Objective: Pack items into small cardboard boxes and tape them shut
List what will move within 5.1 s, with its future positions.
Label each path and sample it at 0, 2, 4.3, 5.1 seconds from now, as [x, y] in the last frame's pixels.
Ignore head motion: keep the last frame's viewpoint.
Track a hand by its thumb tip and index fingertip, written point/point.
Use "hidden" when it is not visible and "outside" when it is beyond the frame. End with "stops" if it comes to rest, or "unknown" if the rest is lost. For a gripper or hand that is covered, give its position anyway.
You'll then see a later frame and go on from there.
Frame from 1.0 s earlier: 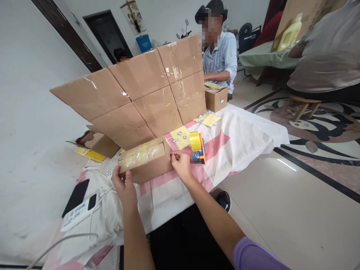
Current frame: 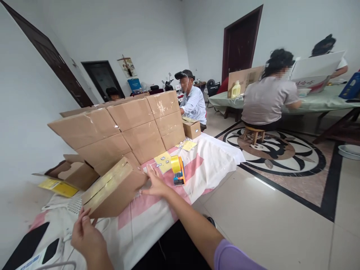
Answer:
taped cardboard box: [114, 187] [203, 133] stops
cardboard box with taped flaps: [73, 175] [73, 175] [124, 187] [113, 187]
yellow product carton: [58, 187] [58, 187] [47, 182] [94, 186]
left hand: [90, 215]/[91, 209] [137, 201]/[131, 195] [67, 179]/[55, 181] [98, 185]/[85, 192]

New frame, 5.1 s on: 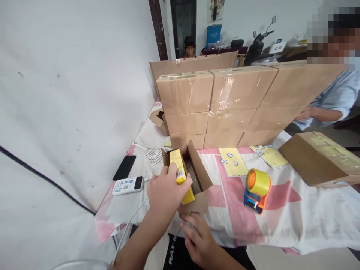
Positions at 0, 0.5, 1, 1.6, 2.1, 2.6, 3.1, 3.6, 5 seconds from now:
cardboard box with taped flaps: [190, 176] [185, 173] [184, 172] [184, 172] [180, 172] [182, 168] [186, 168] [186, 175] [190, 183]
left hand: [184, 174]/[174, 176] [189, 178]/[180, 178] [188, 180]/[189, 170] [182, 179]/[184, 173] [162, 179]/[161, 166] [166, 176]/[163, 162] [170, 152]/[170, 145] [177, 153]/[178, 142] [177, 171]/[169, 162]
right hand: [191, 235]/[179, 226] [193, 227]/[184, 217] [194, 228]/[184, 218] [195, 225]/[186, 217] [207, 202]/[206, 190] [195, 193]/[191, 185] [194, 190]/[191, 185] [195, 192]/[201, 171] [256, 189]/[249, 187]

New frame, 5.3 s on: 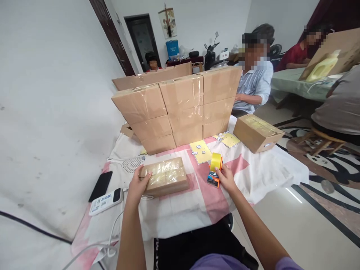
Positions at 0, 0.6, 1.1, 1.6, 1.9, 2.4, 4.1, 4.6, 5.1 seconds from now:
cardboard box with taped flaps: [164, 177] [163, 172] [171, 168] [173, 171] [174, 170] [172, 172] stops
orange tape dispenser with yellow tape: [215, 170] [217, 171] [216, 169] [217, 170] [218, 170] [208, 187] [224, 164] stops
left hand: [150, 171]/[143, 166] [144, 164]/[140, 159] [154, 162]/[149, 156] [154, 162]/[150, 158] [168, 174]/[168, 170] [205, 197]/[208, 197] unknown
right hand: [215, 168]/[212, 167] [218, 166]/[215, 164] [217, 165]/[215, 165] [218, 166]/[215, 166] [218, 166]/[215, 165] [216, 186]/[207, 182] [225, 158]/[222, 159] [222, 167]/[224, 165] [180, 200]/[184, 203]

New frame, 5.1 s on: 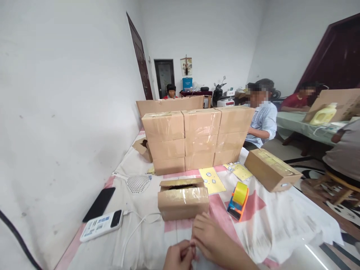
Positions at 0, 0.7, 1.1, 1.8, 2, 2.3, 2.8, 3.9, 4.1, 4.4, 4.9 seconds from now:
small white sticker: hidden hidden hidden hidden hidden [213, 178] [212, 175] [213, 214] [214, 220] [217, 223] [178, 201]
left hand: [196, 245]/[198, 255] [164, 194]/[169, 183] [168, 194]/[168, 183] [169, 212]/[177, 208] [167, 220]/[176, 218] [171, 227]/[177, 227] [175, 225]/[180, 224] [209, 224]/[211, 215] [210, 224]/[213, 219] [213, 225]/[213, 226] [178, 203]/[178, 208]
right hand: [193, 238]/[196, 243] [189, 189]/[194, 196] [174, 183]/[176, 185] [194, 165]/[198, 164] [213, 173]/[213, 174] [211, 181]/[212, 178] [209, 178]/[211, 178] [216, 214]/[215, 218] [218, 220]/[215, 222] [222, 223]/[220, 227] [218, 210]/[215, 212]

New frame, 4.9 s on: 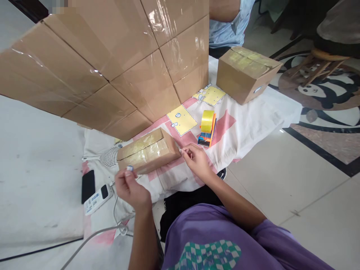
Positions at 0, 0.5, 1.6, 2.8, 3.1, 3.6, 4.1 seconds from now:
small white sticker: [129, 169] [135, 155] [161, 180] hidden hidden hidden hidden
left hand: [128, 171]/[133, 174] [133, 157]/[133, 159] [157, 182]/[161, 182] [163, 178]/[167, 177] stops
right hand: [182, 152]/[181, 154] [176, 149]/[169, 145] [164, 184]/[160, 185] [182, 137]/[170, 132] [186, 134]/[184, 137] [182, 142]/[181, 143] [176, 127]/[178, 122]

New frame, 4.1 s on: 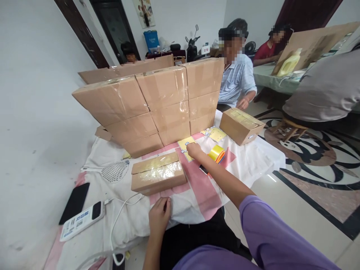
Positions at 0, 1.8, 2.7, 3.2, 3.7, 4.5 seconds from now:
cardboard box with taped flaps: [158, 173] [264, 143] [237, 123] stops
open cardboard box with notched flaps: [103, 133] [103, 133] [103, 133] [96, 134] [88, 136] [163, 167]
left hand: [169, 201]/[170, 202] [168, 201]/[169, 200] [168, 201]/[172, 203] [173, 198]/[175, 193] [169, 196]/[173, 192] [170, 203]/[174, 203]
right hand: [185, 154]/[187, 150] [266, 158]/[302, 145] unknown

